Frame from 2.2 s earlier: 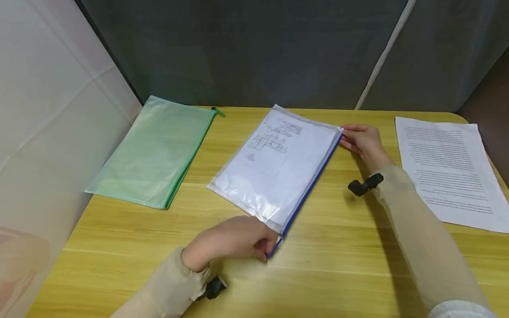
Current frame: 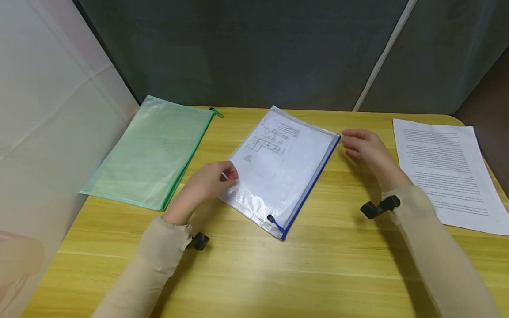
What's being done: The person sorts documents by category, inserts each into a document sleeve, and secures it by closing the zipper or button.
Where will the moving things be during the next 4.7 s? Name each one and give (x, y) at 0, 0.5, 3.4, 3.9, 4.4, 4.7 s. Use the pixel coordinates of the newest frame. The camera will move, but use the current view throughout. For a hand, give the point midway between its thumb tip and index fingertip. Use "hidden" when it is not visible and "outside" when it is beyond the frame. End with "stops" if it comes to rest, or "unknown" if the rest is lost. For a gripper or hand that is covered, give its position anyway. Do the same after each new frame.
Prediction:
green zipper document sleeve: (152, 152) (152, 152) (169, 148) (173, 150) (177, 151) (180, 152)
printed text sheet: (446, 175) (446, 175) hidden hidden (426, 163) (409, 161)
left hand: (225, 181) (186, 162) (162, 165) (166, 167) (170, 168) (172, 169)
right hand: (331, 134) (351, 141) unknown

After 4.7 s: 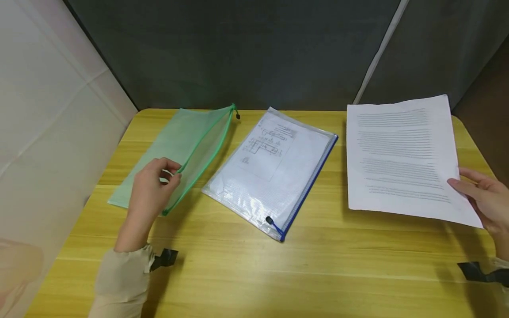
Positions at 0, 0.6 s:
printed text sheet: (406, 160) (355, 159)
right hand: (433, 172) (383, 166)

